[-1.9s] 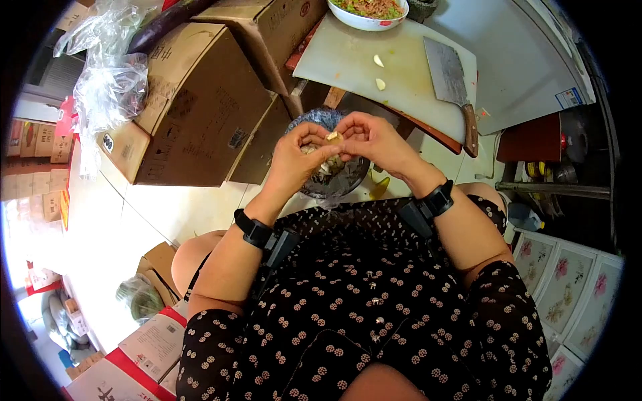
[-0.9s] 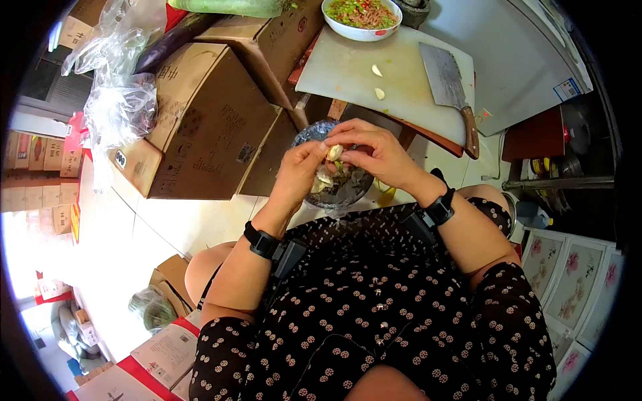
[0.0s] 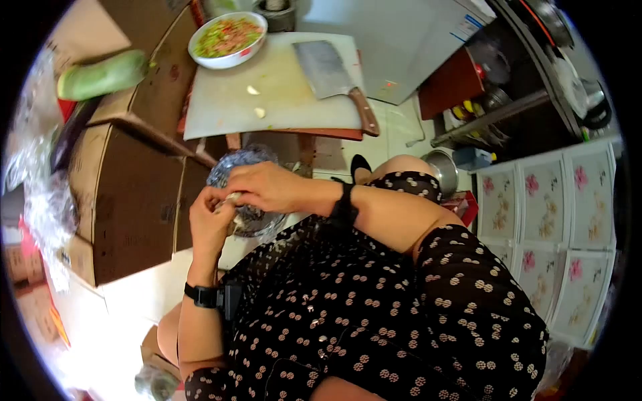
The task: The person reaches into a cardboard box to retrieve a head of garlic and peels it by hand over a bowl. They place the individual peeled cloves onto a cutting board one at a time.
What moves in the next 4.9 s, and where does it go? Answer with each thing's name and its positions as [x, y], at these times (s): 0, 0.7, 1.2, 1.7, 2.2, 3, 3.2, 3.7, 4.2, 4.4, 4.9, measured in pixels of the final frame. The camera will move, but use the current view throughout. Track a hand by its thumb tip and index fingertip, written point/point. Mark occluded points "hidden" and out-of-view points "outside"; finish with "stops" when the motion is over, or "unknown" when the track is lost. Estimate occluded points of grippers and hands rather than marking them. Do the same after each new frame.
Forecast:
large garlic clove: [233, 197] [227, 187] [228, 188] [229, 189] [229, 190] [222, 165] [221, 163] [235, 184] [241, 192] [232, 187] [223, 172]
head of garlic: [233, 221] [236, 210] [229, 207] [246, 218] [232, 214] [226, 202] [223, 201] [246, 212] [250, 217] [242, 216] [230, 214]
left hand: [232, 202]/[230, 198] [230, 184]/[229, 180] [227, 172]/[226, 167] [239, 190]/[238, 183] [227, 183]/[227, 173] [221, 170]/[222, 165] [220, 168]/[222, 163] [239, 187]/[233, 184] [244, 197]/[239, 196] [233, 188]/[236, 189] [218, 177]/[224, 175]
right hand: [238, 204]/[230, 195] [238, 190]/[229, 181] [237, 175]/[233, 166] [252, 195]/[244, 187] [239, 190]/[229, 183] [227, 176]/[219, 162] [227, 168]/[224, 161] [243, 184]/[240, 176] [245, 191]/[245, 182] [236, 186]/[230, 172] [234, 181]/[223, 166]

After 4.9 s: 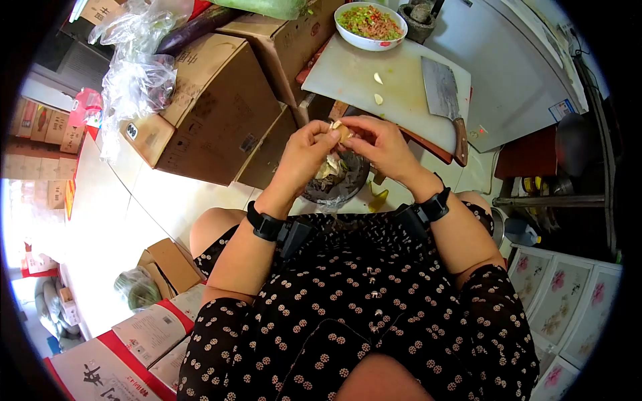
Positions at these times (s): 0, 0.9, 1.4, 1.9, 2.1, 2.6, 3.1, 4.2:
large garlic clove: [341, 129] [345, 133] [342, 132] [342, 139] [345, 139] [340, 145] [351, 124] [341, 134]
head of garlic: [328, 166] [339, 174] [337, 172] [332, 170] [333, 172] [334, 172] [322, 169] [321, 166]
left hand: [336, 131]/[338, 132] [339, 129]/[354, 150] [335, 128]/[346, 149] [330, 141]/[331, 140] [332, 142]/[336, 139] [333, 148]/[338, 144] [326, 140]/[323, 126] [333, 135]/[337, 139]
right hand: [347, 141]/[343, 124] [351, 127]/[341, 130] [347, 123]/[333, 129] [341, 144]/[338, 131] [344, 145]/[342, 134] [344, 150]/[341, 142] [350, 125]/[343, 121] [346, 143]/[342, 126]

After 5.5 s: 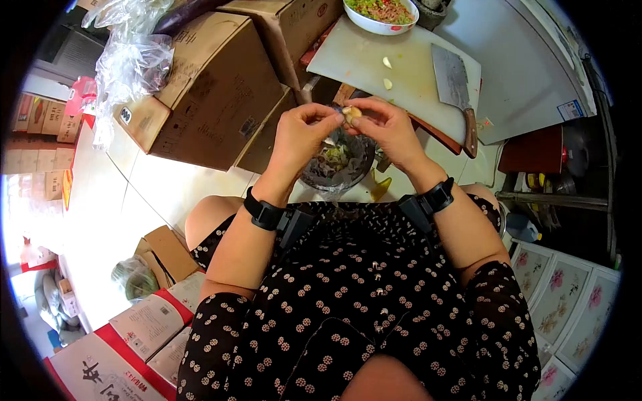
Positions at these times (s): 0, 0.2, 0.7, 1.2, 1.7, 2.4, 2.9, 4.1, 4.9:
large garlic clove: [352, 114] [350, 117] [345, 117] [355, 108] [348, 121] [349, 118] [367, 99] [350, 111] [351, 116]
right hand: [355, 120]/[346, 105] [353, 125]/[345, 109] [351, 122]/[343, 107] [364, 108]/[357, 97] [352, 122]/[344, 114] [347, 126]/[344, 103] [376, 96]/[355, 91] [354, 117]/[350, 101] [358, 121]/[350, 107]

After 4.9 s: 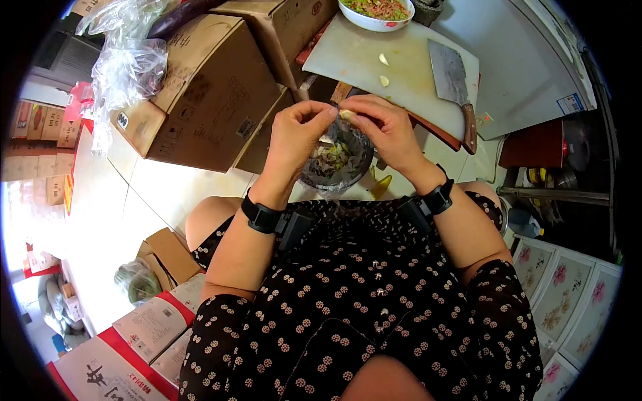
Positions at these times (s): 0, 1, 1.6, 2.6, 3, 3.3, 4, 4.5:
large garlic clove: [347, 114] [359, 96] [348, 107] [392, 86] [354, 109] [364, 104] [354, 113] [354, 108]
head of garlic: [321, 146] [319, 144] [326, 143] [318, 139] [334, 149] [328, 144] [312, 130] [299, 119]
left hand: [336, 113]/[333, 116] [325, 110]/[328, 114] [339, 112]/[338, 114] [325, 120]/[322, 120] [347, 121]/[342, 106] [335, 116]/[327, 105] [340, 121]/[338, 118] [310, 104]/[311, 104]
right hand: [354, 119]/[346, 106] [367, 100]/[356, 86] [360, 112]/[346, 94] [404, 79]/[385, 86] [368, 99]/[355, 106] [378, 95]/[361, 93] [366, 104]/[349, 101] [365, 108]/[351, 96]

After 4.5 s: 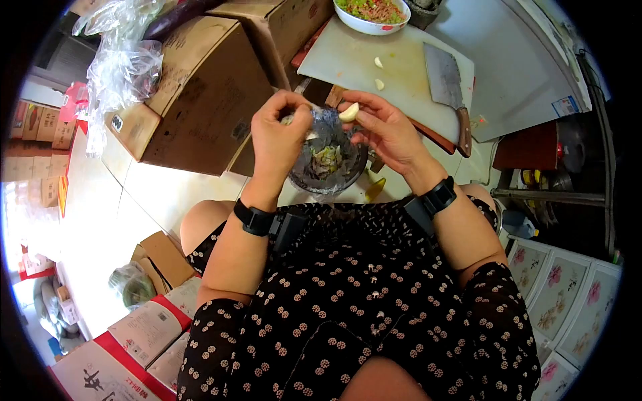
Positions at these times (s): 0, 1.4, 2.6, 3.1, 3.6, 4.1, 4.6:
large garlic clove: [349, 112] [406, 76] stops
head of garlic: [294, 123] [326, 147] hidden [327, 134] [311, 132] [293, 133] [312, 151]
left hand: [305, 108]/[306, 108] [299, 101]/[316, 87] [323, 128]/[311, 100] [342, 129]/[326, 92] [328, 130]/[325, 111] [301, 117]/[307, 101] [327, 123]/[330, 118]
right hand: [360, 113]/[347, 100] [330, 139]/[329, 128] [330, 128]/[334, 132] [350, 106]/[340, 122] [339, 125]/[331, 123] [346, 120]/[334, 111] [345, 124]/[339, 118]

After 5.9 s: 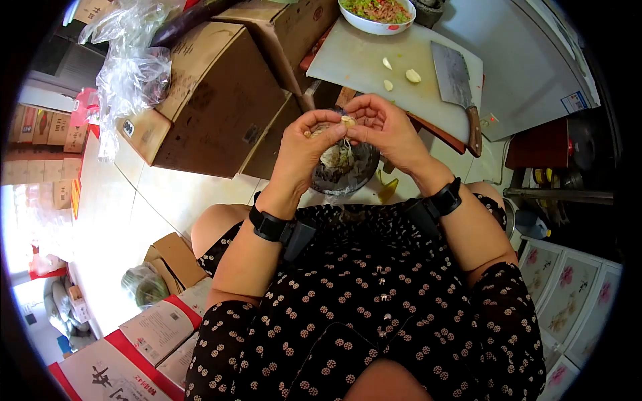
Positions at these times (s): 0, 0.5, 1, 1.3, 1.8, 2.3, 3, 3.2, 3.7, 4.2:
small garlic clove: [347, 122] [351, 128] [350, 130] [355, 131] [353, 124] [347, 130] [349, 124] [359, 113] [346, 127] [342, 133]
left hand: [343, 126]/[342, 118] [346, 130]/[344, 127] [345, 133]/[345, 129] [343, 137]/[343, 127] [340, 127]/[344, 123] [340, 133]/[340, 133] [336, 129]/[339, 129] [333, 129]/[336, 128] [340, 130]/[338, 134] [338, 135]/[335, 140]
right hand: [350, 125]/[345, 115] [346, 140]/[354, 130] [348, 139]/[354, 135] [356, 138]/[358, 133] [353, 131]/[357, 129] [347, 135]/[344, 131] [355, 122]/[351, 121] [362, 111]/[353, 109] [349, 128]/[338, 122] [349, 129]/[337, 127]

